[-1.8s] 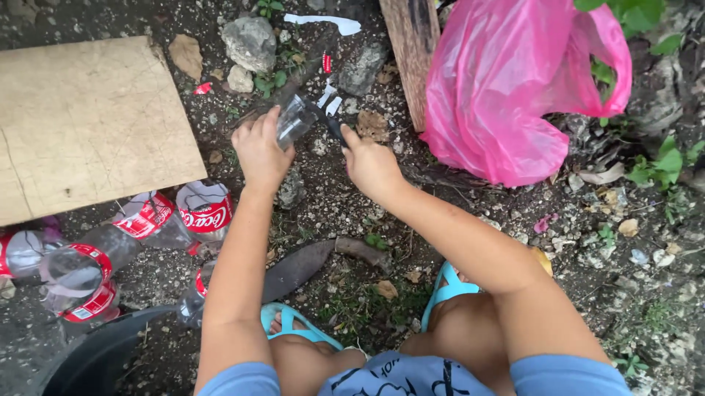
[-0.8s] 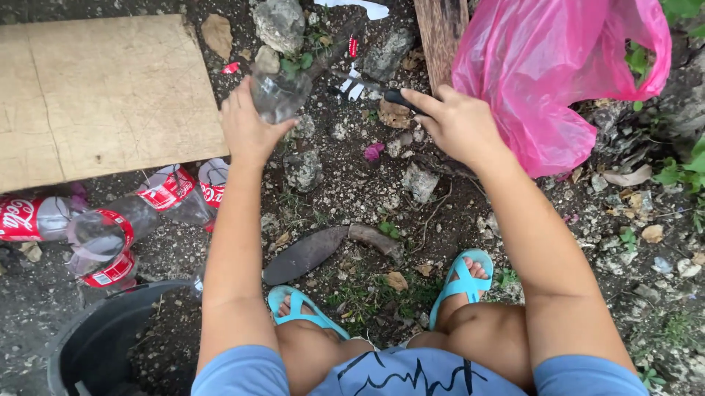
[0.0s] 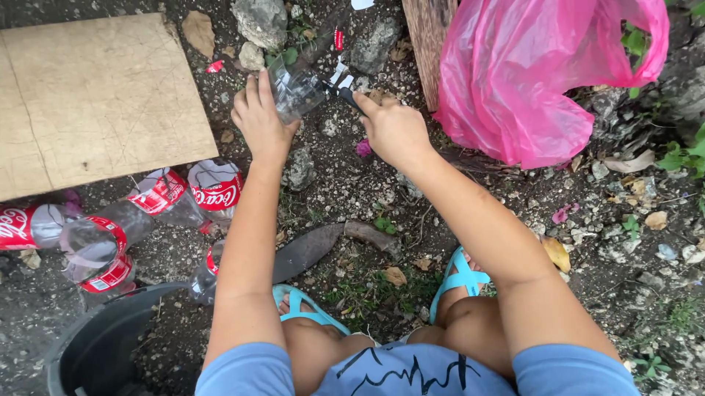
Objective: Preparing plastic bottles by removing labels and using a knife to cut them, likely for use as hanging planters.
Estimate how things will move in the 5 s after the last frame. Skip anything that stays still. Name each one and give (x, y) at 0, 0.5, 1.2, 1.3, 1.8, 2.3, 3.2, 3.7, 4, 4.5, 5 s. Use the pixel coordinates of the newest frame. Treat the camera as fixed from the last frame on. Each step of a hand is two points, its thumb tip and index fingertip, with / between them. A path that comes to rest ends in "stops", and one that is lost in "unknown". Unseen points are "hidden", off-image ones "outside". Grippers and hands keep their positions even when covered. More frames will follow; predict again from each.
clear cut plastic bottle: (295, 92) (296, 92) (298, 97) (299, 101) (305, 111) (306, 105) (271, 91) (318, 141) (342, 158) (343, 187) (343, 187)
black-handled kitchen knife: (343, 93) (338, 91) (329, 91) (324, 81) (288, 71) (321, 92) (337, 147) (307, 185) stops
left hand: (298, 124)/(260, 70) (299, 123)/(261, 68) (298, 127)/(265, 72) (299, 128)/(269, 74) (302, 132)/(278, 86) (297, 134)/(287, 89) (290, 131)/(232, 78) (337, 157)/(285, 119) (361, 180)/(299, 142) (279, 183)/(273, 149) (139, 185)/(129, 178)
right hand: (363, 120)/(357, 95) (356, 122)/(350, 96) (358, 135)/(339, 104) (356, 134)/(337, 103) (348, 120)/(330, 96) (359, 137)/(342, 105) (385, 174)/(355, 150) (394, 168)/(394, 162) (395, 185)/(390, 173) (374, 196)/(366, 185) (382, 193)/(372, 184)

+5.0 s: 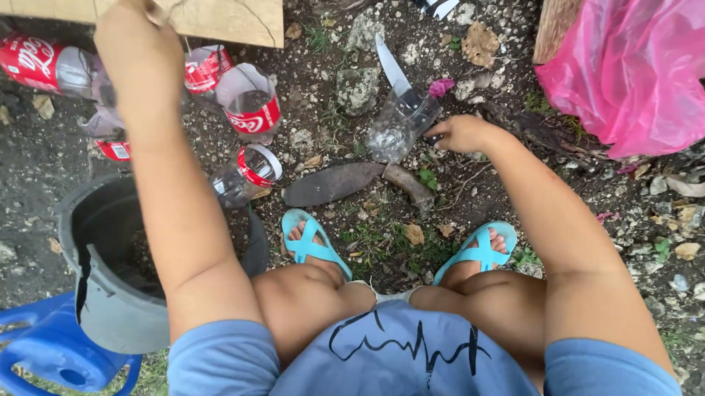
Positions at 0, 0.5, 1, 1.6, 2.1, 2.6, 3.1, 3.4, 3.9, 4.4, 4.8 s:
clear cut plastic bottle: (399, 126) (365, 168) (367, 165) (365, 167) (334, 123) (315, 200) stops
thin dark wire: (209, 10) hidden hidden hidden (508, 57) (498, 55) (493, 43) (487, 53) (518, 55) (469, 35) (420, 14)
left hand: (197, 47)/(187, 35) (388, 154)/(377, 132) (386, 151)/(379, 131) (384, 147)/(380, 125) (404, 127)/(406, 117) (490, 71)/(494, 12) (499, 58)/(499, 47) (474, 61)/(475, 50) (401, 156)/(388, 149) (363, 33)/(361, 53) outside/(324, 28)
right hand: (438, 145)/(428, 133) (419, 137)/(413, 132) (410, 143)/(406, 140) (412, 134)/(410, 132) (510, 51)/(512, 51) (511, 54)/(511, 49) (492, 68)/(496, 68) (497, 73)/(501, 60) (533, 44)/(534, 49) (547, 80)/(543, 74) (479, 151)/(474, 141)

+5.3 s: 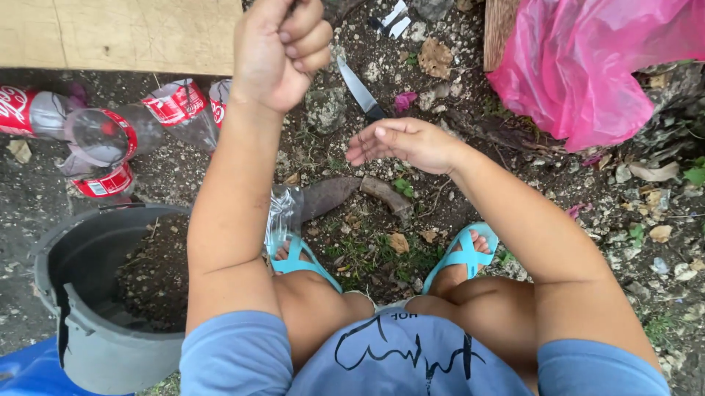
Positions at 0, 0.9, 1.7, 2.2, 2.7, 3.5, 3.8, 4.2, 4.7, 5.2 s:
thin dark wire: (293, 7) hidden hidden hidden hidden (433, 27) (420, 23) (422, 24) (421, 24) (437, 39)
left hand: outside/(293, 18) outside (404, 55)/(425, 67) (425, 88)/(424, 108) (385, 122)/(386, 139) (429, 49)/(433, 22) (415, 43)/(419, 33) (415, 38)/(417, 27) (411, 36)/(414, 30) (426, 48)/(420, 43)
right hand: (377, 130)/(352, 142) (507, 26)/(497, 60) (404, 79)/(400, 97) (440, 28)/(417, 42) outside/(508, 5) (436, 43)/(434, 41) (416, 55)/(417, 48) (444, 43)/(438, 50) (437, 48)/(433, 51) (468, 28)/(467, 12)

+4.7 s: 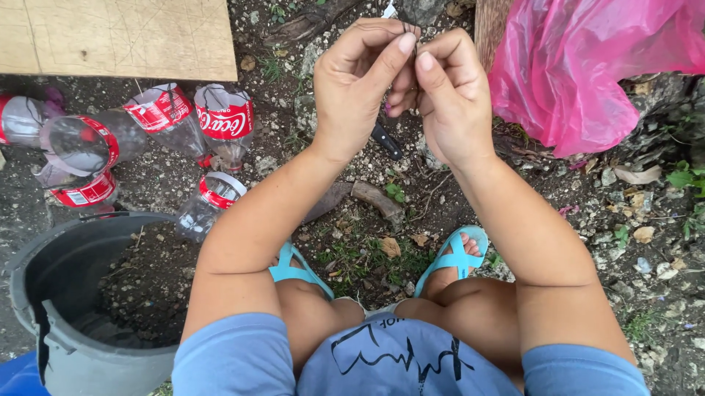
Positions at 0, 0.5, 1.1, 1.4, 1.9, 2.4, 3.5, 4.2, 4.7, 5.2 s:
thin dark wire: (412, 33) (429, 49) (417, 46) (425, 53) (425, 52) (427, 48) (434, 56) (443, 40) (425, 42) (425, 50)
left hand: (402, 45)/(405, 39) (417, 58)/(411, 52) (413, 62)/(415, 54) (421, 69)/(420, 61) (420, 71)/(416, 63) (420, 65)/(418, 60) (429, 77)/(427, 76) (416, 65)/(421, 60) (420, 63)/(417, 62) (423, 67)/(418, 68)
right hand: (429, 57)/(424, 60) (459, 38)/(458, 23) (522, 16)/(520, 20) (434, 55)/(438, 58) (430, 57)/(434, 53) (441, 43)/(441, 45) (463, 29)/(464, 24) (473, 22)/outside (433, 50)/outside (433, 55)/outside

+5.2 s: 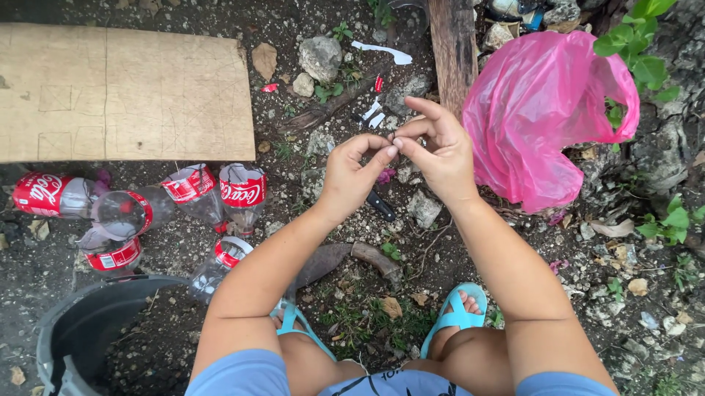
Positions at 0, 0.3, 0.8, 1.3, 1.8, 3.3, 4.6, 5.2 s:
left hand: (393, 150)/(391, 151) (390, 146)/(388, 137) (381, 137)/(383, 134) (369, 128)/(374, 123) (381, 133)/(383, 127) (388, 140)/(391, 138) (371, 129)/(376, 128) (371, 130)/(377, 124)
right hand: (399, 142)/(410, 99) (400, 139)/(422, 89) (403, 132)/(429, 87) (401, 137)/(421, 93) (391, 136)/(414, 90) (403, 126)/(421, 88) (397, 137)/(400, 136) (388, 142)/(387, 135)

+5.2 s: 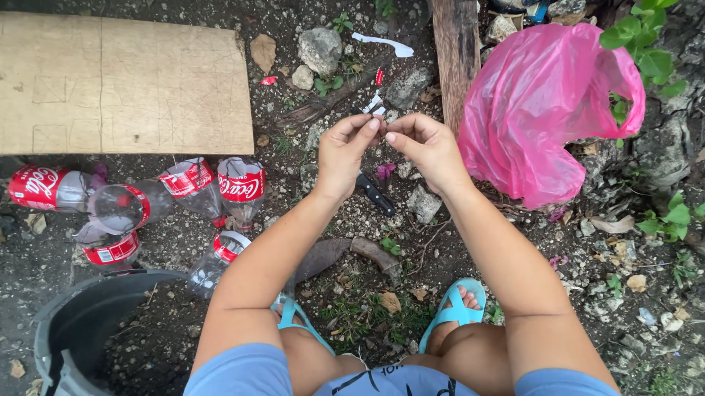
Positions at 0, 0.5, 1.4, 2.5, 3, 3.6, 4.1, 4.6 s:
thin dark wire: (383, 126) (383, 122) (378, 126) (360, 124) (372, 124) (367, 120) stops
left hand: (373, 123)/(379, 118) (371, 121)/(378, 117) (371, 123)/(376, 122) (353, 134)/(356, 129) (364, 139)/(368, 135) (355, 128)/(358, 123) (354, 128)/(357, 123) (360, 132)/(361, 125)
right hand: (391, 136)/(389, 129) (398, 131)/(398, 129) (382, 134)/(387, 134) (367, 121)/(371, 118) (384, 114)/(381, 103) (382, 122)/(383, 122) (368, 132)/(368, 128) (369, 132)/(368, 134)

